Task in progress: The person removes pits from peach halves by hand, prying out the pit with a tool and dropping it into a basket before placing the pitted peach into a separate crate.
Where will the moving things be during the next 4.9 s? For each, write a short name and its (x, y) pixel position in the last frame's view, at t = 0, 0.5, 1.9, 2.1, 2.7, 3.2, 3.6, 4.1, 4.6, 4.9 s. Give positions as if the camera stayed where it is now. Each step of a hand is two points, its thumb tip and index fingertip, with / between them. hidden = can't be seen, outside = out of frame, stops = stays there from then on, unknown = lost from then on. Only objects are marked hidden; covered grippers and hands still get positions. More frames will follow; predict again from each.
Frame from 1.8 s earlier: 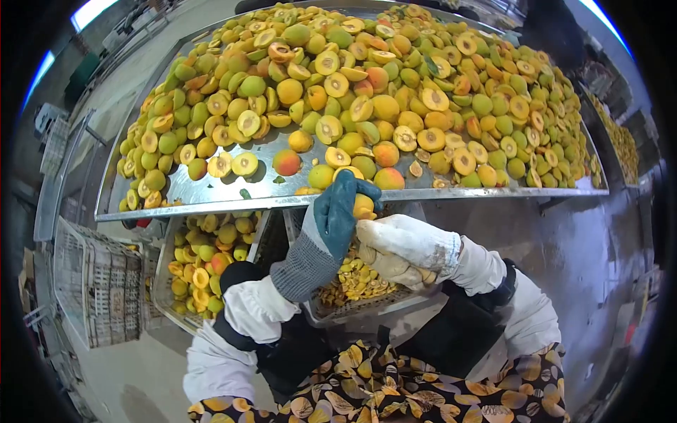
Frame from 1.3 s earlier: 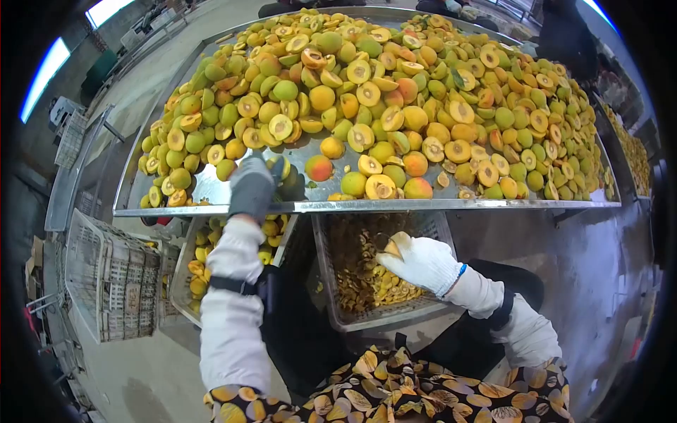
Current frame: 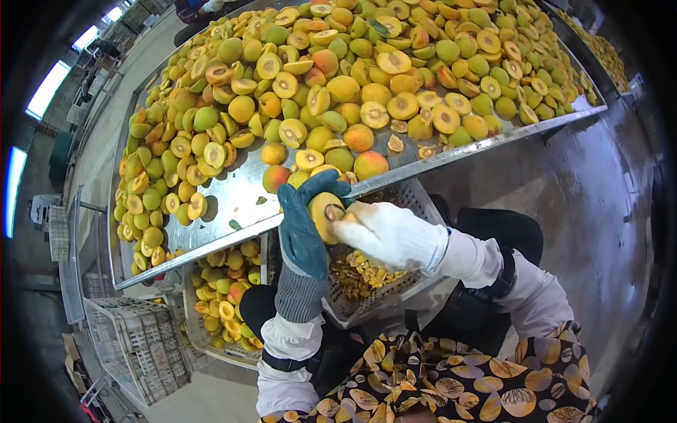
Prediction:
wooden-handled pitting tool: (343, 216) (354, 208) (391, 224) (380, 245) (343, 211) (351, 215) (364, 217) (367, 216) (373, 213) (383, 203)
green-skinned peach half: (326, 217) (306, 212) (314, 208) (299, 213) (327, 208) (341, 208) (363, 208) (362, 207) (377, 199) (373, 199)
left hand: (295, 194)/(330, 180) (316, 190)/(323, 170) (341, 198)/(308, 175) (294, 199)/(314, 175) (321, 199)/(311, 174) (336, 207)/(322, 181) (352, 199)/(350, 180) (319, 192)/(345, 171) (345, 189)/(357, 170) (354, 180)/(365, 172)
right hand: (335, 221)/(357, 230) (339, 208)/(346, 232) (365, 184)/(365, 225) (354, 221)/(361, 240) (339, 224)/(353, 228) (348, 218)/(356, 247) (359, 228)/(377, 225) (360, 230)/(382, 221) (366, 217)/(371, 242) (370, 220)/(387, 211)

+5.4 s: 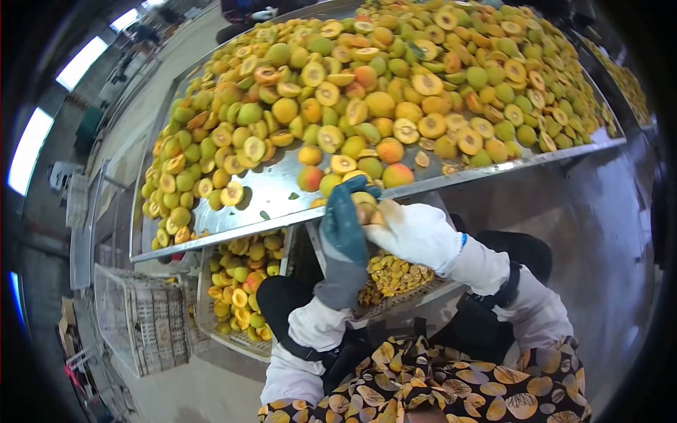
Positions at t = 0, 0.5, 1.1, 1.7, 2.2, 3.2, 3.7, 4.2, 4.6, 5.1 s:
wooden-handled pitting tool: (376, 217) (368, 214) (371, 207) (399, 243) (418, 254) (389, 221) (421, 252) (414, 253) stops
green-skinned peach half: (364, 208) (351, 209) (355, 201) (370, 202) (377, 203) (384, 211) (383, 206) stops
left hand: (339, 192)/(359, 181) (325, 193)/(337, 179) (342, 189)/(346, 172) (357, 187)/(371, 181) (365, 201)/(376, 182) (386, 201)/(392, 189) (368, 197)/(384, 185) (358, 191)/(378, 191) (369, 182)/(388, 200) (371, 188)/(391, 194)
right hand: (367, 230)/(386, 219) (362, 234)/(368, 228) (364, 224)/(375, 223) (370, 220)/(379, 241) (385, 220)/(386, 255) (379, 229)/(386, 235) (389, 214)/(395, 253) (382, 215)/(387, 249) (378, 221)/(389, 254) (383, 211)/(385, 249)

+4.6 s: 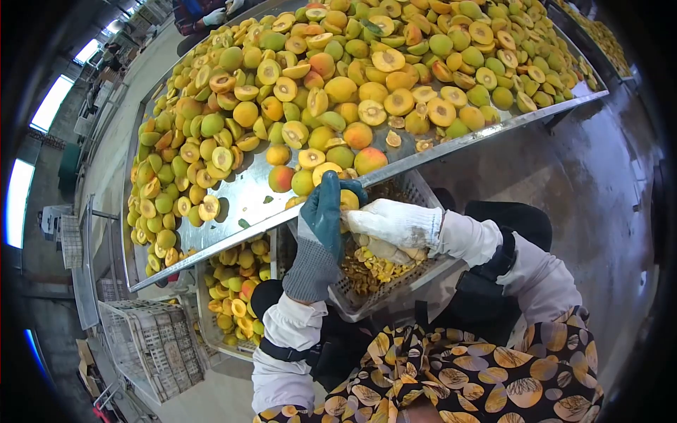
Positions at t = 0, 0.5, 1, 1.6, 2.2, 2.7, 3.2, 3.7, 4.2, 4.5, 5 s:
wooden-handled pitting tool: (389, 242) (392, 243) (391, 242) (398, 240) (388, 226) (355, 207) (377, 225) (390, 235) (387, 241) (395, 243) (417, 206)
green-skinned peach half: (347, 203) (348, 200) (349, 196) (350, 190) (358, 193) (349, 187) hidden hidden hidden hidden hidden
golden peach half: (208, 207) (208, 207) (208, 207) (208, 207) (208, 207) (208, 207) (208, 207) (242, 188) (332, 230) (329, 243) (304, 247)
left hand: (331, 176)/(357, 190) (334, 182)/(359, 184) (326, 182)/(352, 178) (321, 178)/(354, 172) (343, 178)/(363, 178) (317, 176)/(350, 170) (218, 244)/(209, 245) (248, 183)/(234, 183) (349, 225)/(338, 206) (329, 233)/(326, 222) (305, 240)/(294, 223)
right hand: (347, 216)/(367, 247) (351, 204)/(361, 243) (348, 204)/(362, 242) (354, 200)/(370, 238) (359, 203)/(373, 239) (354, 212)/(368, 239) (370, 242)/(387, 229) (350, 208)/(353, 248) (351, 215)/(369, 259) (353, 221)/(371, 235) (409, 225)/(415, 206)

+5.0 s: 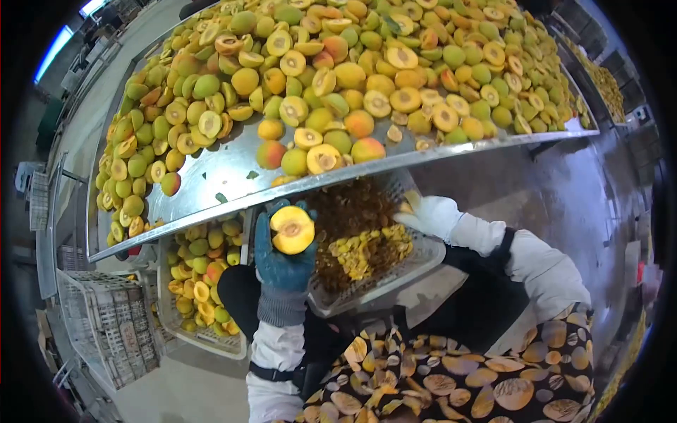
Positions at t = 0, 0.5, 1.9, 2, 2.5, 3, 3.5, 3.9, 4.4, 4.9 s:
wooden-handled pitting tool: (407, 205) (338, 222) (342, 225) (336, 228) (351, 225) (370, 216) (348, 192) (389, 236) (393, 228) (391, 220)
golden peach half: (292, 229) (319, 219) (335, 207) (329, 212) hidden hidden hidden hidden hidden hidden
red-blushed peach half: (271, 154) (271, 154) (271, 154) (271, 154) (273, 153) (308, 176) (322, 189) (335, 177) (343, 167) (344, 169)
left hand: (296, 221)/(285, 202) (317, 209)/(315, 190) (315, 182)/(345, 192) (313, 184)/(336, 194) (273, 163)/(267, 139) (302, 167)/(304, 142) (290, 171)/(321, 157) (315, 171)/(331, 156) (330, 164)/(341, 152) (335, 171)/(342, 151)
right hand: (397, 223)/(405, 205) (328, 244)/(351, 230) (334, 245)/(348, 237) (332, 248)/(348, 227) (343, 240)/(363, 231) (341, 182)/(334, 222) (341, 202)/(354, 209) (346, 189)/(357, 236) (354, 180)/(360, 223) (357, 177)/(365, 221)

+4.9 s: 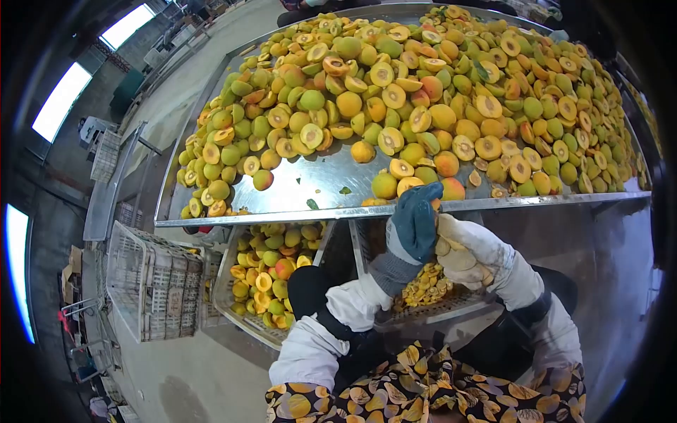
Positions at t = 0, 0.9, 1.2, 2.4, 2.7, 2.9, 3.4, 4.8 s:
wooden-handled pitting tool: (463, 254) (473, 264) (442, 244) (444, 218) (440, 223) (438, 222) (440, 221) (451, 243)
red-blushed peach half: (435, 204) (454, 209) (450, 227) hidden hidden hidden hidden hidden
yellow-green peach half: (384, 186) (384, 186) (384, 186) (415, 203) (423, 206) (419, 211) (430, 206) (438, 205)
left hand: (428, 205)/(435, 189) (445, 202)/(455, 199) (440, 207)/(448, 216) (416, 195)/(424, 179) (414, 191)/(423, 181) (399, 186)/(416, 181) (410, 194)/(431, 189) (433, 190)/(445, 188)
right hand: (444, 213)/(442, 251) (451, 227)/(448, 265) (435, 258)/(442, 249) (439, 230)/(443, 231) (434, 233)/(439, 236) (432, 232)/(440, 233) (431, 240)/(431, 234) (444, 214)/(440, 258)

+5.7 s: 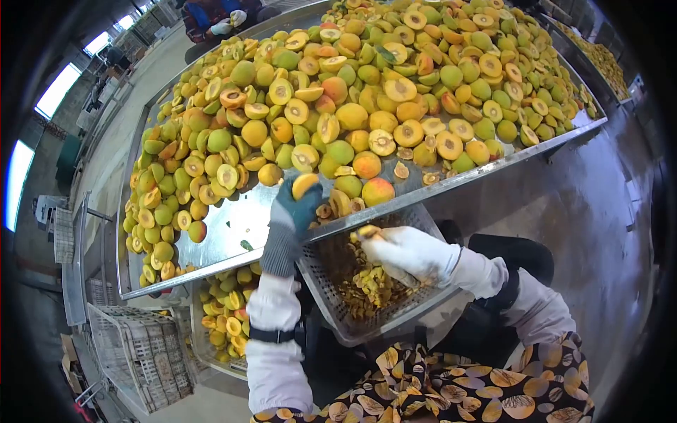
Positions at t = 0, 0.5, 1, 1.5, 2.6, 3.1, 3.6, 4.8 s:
wooden-handled pitting tool: (381, 243) (371, 257) (355, 247) (357, 246) (367, 263) (412, 181) (363, 161) (395, 72)
small orange-yellow peach half: (306, 186) (320, 236) (339, 242) (342, 239) (264, 274) hidden hidden hidden
left hand: (318, 190)/(312, 180) (315, 224)/(327, 208) (340, 232)/(335, 213) (318, 237)/(341, 218) (270, 272)/(259, 259) (248, 289)/(232, 282) (196, 256)/(204, 255) (362, 172)/(351, 149)
right hand: (367, 247)/(377, 263) (357, 253)/(365, 276) (349, 261)/(362, 256) (349, 264)/(356, 268) (362, 280)/(381, 261) (401, 187)/(415, 174) (347, 179)/(353, 164) (388, 80)/(395, 74)

